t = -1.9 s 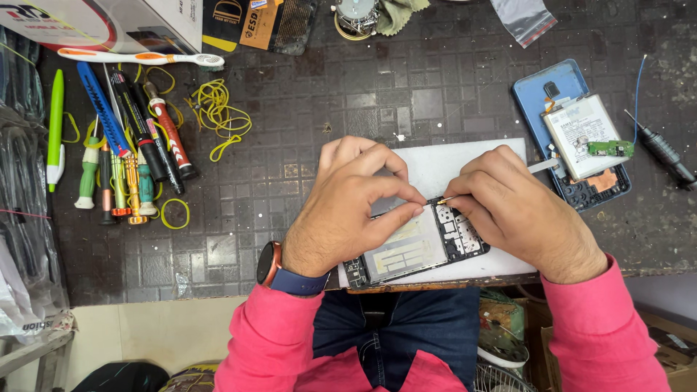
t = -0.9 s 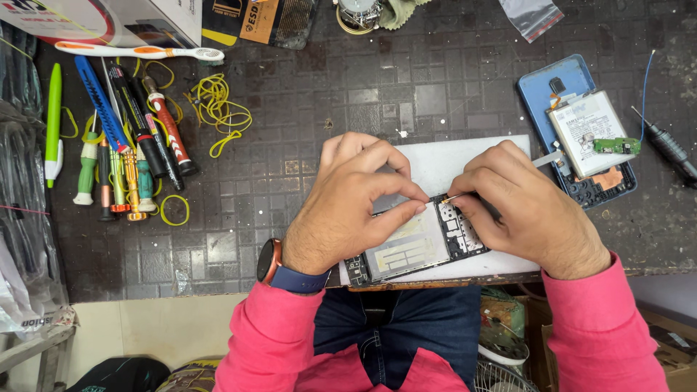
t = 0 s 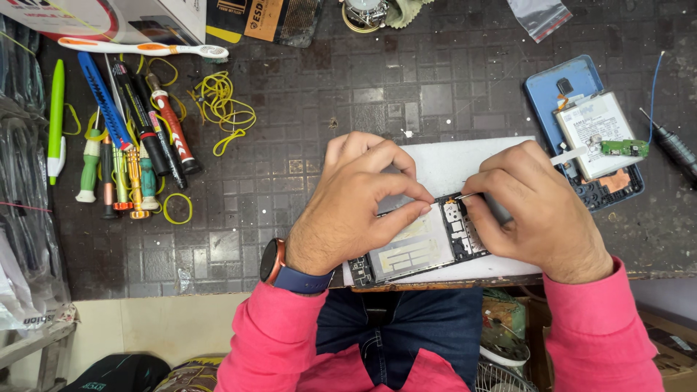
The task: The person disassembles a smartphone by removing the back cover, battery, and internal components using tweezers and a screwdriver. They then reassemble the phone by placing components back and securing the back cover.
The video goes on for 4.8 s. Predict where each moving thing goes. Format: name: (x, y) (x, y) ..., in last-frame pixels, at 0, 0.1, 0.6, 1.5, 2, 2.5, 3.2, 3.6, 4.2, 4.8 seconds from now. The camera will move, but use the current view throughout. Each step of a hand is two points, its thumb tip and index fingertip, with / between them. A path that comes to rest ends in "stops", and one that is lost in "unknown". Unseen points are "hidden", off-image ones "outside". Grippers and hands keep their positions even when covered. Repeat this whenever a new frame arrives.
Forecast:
black phone frame with screen: (419, 241) (420, 240) (419, 242) (420, 241) (421, 240) (421, 240) (433, 255) (462, 270) (441, 232) (431, 224)
metal tweezers: (462, 196) (462, 195) (457, 198) hidden hidden (472, 183) (502, 172) (576, 176) (619, 124) outside
small orange flex cable: (451, 201) (451, 200) (451, 202) (449, 198) (451, 194) (451, 201) hidden hidden (487, 242) (485, 233)
left hand: (425, 213)/(423, 202) (425, 213)/(423, 202) (425, 214)/(423, 203) (426, 213)/(424, 202) (427, 213)/(423, 202) (432, 225)/(422, 200) (442, 288)/(420, 236) (427, 288)/(440, 265) (417, 234)/(421, 202) (409, 228)/(399, 208)
right hand: (470, 200)/(472, 190) (473, 199)/(474, 188) (471, 199)/(466, 191) (460, 199)/(462, 187) (465, 194)/(465, 184) (476, 185)/(479, 177) (517, 167)/(508, 159) (584, 165)/(593, 163) outside/(688, 158) (687, 152)/outside

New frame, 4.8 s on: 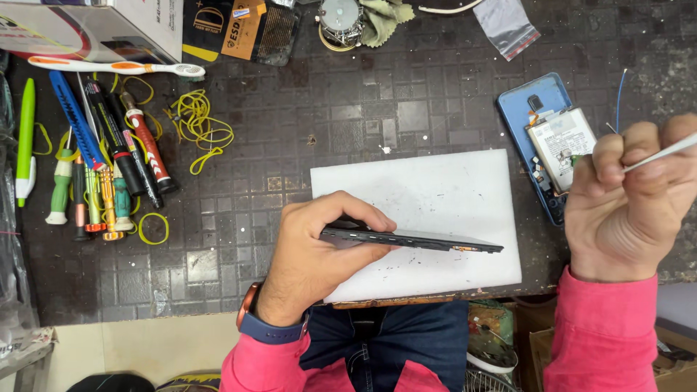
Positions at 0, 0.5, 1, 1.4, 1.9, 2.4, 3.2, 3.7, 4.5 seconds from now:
metal tweezers: (660, 155) (632, 150) (639, 195) (602, 277) (605, 272) (601, 269) (585, 260) (594, 263) (584, 255)
right hand: (646, 165)/(663, 152) (602, 152)/(594, 156) (615, 208)/(617, 195) (543, 267)/(570, 262) (538, 268)/(559, 255) (539, 265)/(556, 254) (537, 263)/(549, 251) (539, 262)/(554, 252) (534, 258)/(540, 256)

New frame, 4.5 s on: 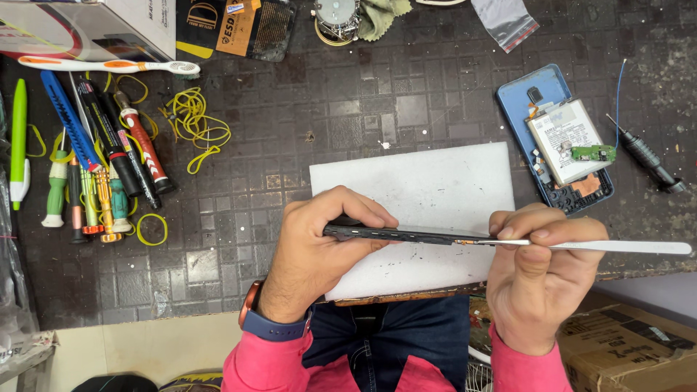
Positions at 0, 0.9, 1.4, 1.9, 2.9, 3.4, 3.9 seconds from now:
metal tweezers: (583, 245) (595, 278) (592, 243) (575, 251) (573, 247) (574, 258) (572, 254)
right hand: (533, 249)/(539, 246) (529, 267)/(546, 252) (527, 247)/(534, 243) (524, 251)/(529, 245) (526, 248)/(532, 243) (521, 251)/(527, 248) (514, 250)/(521, 250)

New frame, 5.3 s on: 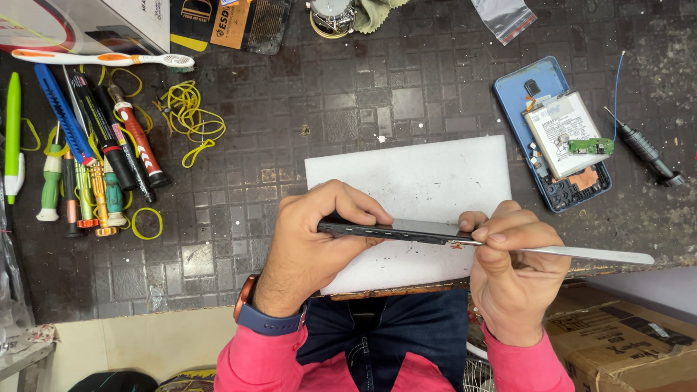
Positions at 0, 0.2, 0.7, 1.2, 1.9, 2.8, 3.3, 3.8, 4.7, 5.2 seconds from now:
metal tweezers: (553, 250) (553, 251) (557, 256) (563, 251) (579, 247) (653, 150) (651, 138) (655, 149) (562, 182) (560, 176)
small orange flex cable: (456, 246) (456, 246) (460, 248) (469, 250) (509, 254) (576, 144) (556, 144) (546, 136) stops
left hand: (387, 237)/(363, 224) (386, 237)/(361, 224) (387, 238)/(361, 224) (387, 236)/(363, 223) (388, 236)/(362, 222) (385, 239)/(358, 223) (385, 238)/(358, 224) (386, 238)/(359, 223) (388, 240)/(361, 223) (389, 235)/(367, 208)
right hand: (486, 249)/(494, 248) (487, 250)/(493, 248) (493, 255)/(499, 253) (506, 256)/(511, 253) (543, 262)/(541, 256) (606, 144)/(622, 140) (620, 128)/(627, 125) (617, 145)/(629, 141) (494, 182)/(503, 176) (497, 183)/(507, 171)

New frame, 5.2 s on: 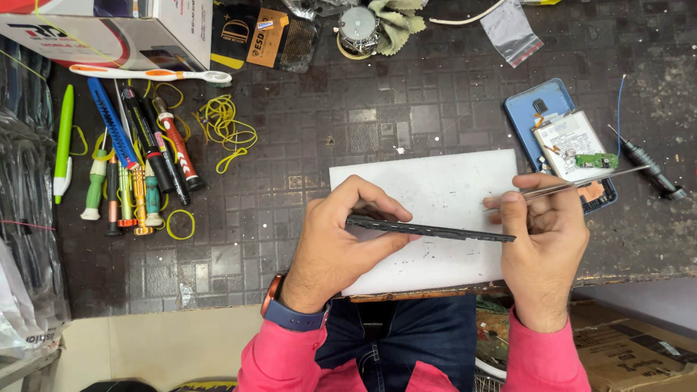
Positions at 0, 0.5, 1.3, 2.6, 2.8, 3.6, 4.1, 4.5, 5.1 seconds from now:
black phone frame with screen: (429, 230) (427, 218) (413, 207) (415, 203) (416, 204) (415, 204) (418, 203) (416, 206) (437, 238)
metal tweezers: (568, 186) (569, 186) (580, 187) (570, 216) (563, 222) (562, 221) (567, 221) (599, 211) (571, 202)
left hand: (411, 237)/(390, 211) (400, 221)/(374, 179) (376, 187)/(363, 157) (382, 187)/(372, 167) (382, 189)/(372, 168) (380, 189)/(372, 169) (377, 203)/(375, 167) (377, 210)/(358, 169) (378, 235)/(354, 264)
right hand: (509, 192)/(518, 181) (514, 193)/(519, 183) (535, 190)/(527, 183) (518, 203)/(536, 200) (512, 207)/(524, 204) (509, 203)/(523, 199) (518, 202)/(535, 199) (577, 207)/(565, 205) (566, 221)/(525, 212)

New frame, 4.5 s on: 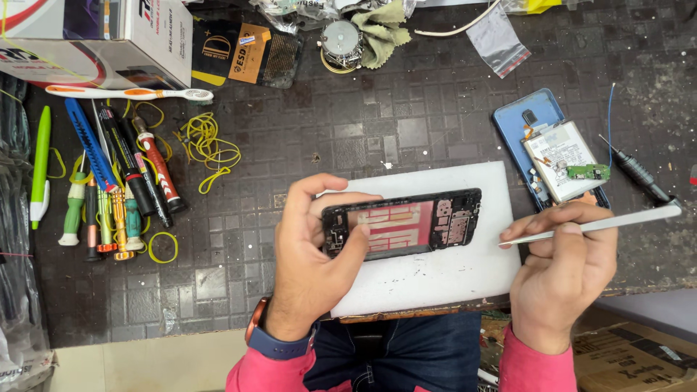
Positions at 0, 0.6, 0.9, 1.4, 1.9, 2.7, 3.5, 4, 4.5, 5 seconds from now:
black phone frame with screen: (401, 225) (423, 258) (418, 243) (423, 230) (466, 213) (493, 220) (461, 233) (460, 231) (469, 235) (424, 204)
metal tweezers: (590, 226) (561, 218) (519, 245) (524, 230) (572, 197) (618, 229) (565, 216) (563, 215) (565, 216) (566, 221)
left hand: (361, 229)/(341, 189) (361, 258)/(335, 290) (363, 260)/(339, 289) (372, 223)/(339, 198) (360, 222)/(328, 201) (389, 260)/(374, 230) (411, 272)/(396, 200) (417, 274)/(405, 212) (401, 267)/(413, 232) (379, 246)/(373, 221)
right hand: (568, 223)/(555, 221) (556, 239)/(515, 227) (515, 268)/(490, 231) (505, 244)/(490, 221) (550, 228)/(529, 183) (583, 242)/(566, 189) (552, 240)/(513, 207) (554, 240)/(516, 219) (575, 239)/(519, 229) (544, 227)/(527, 235)

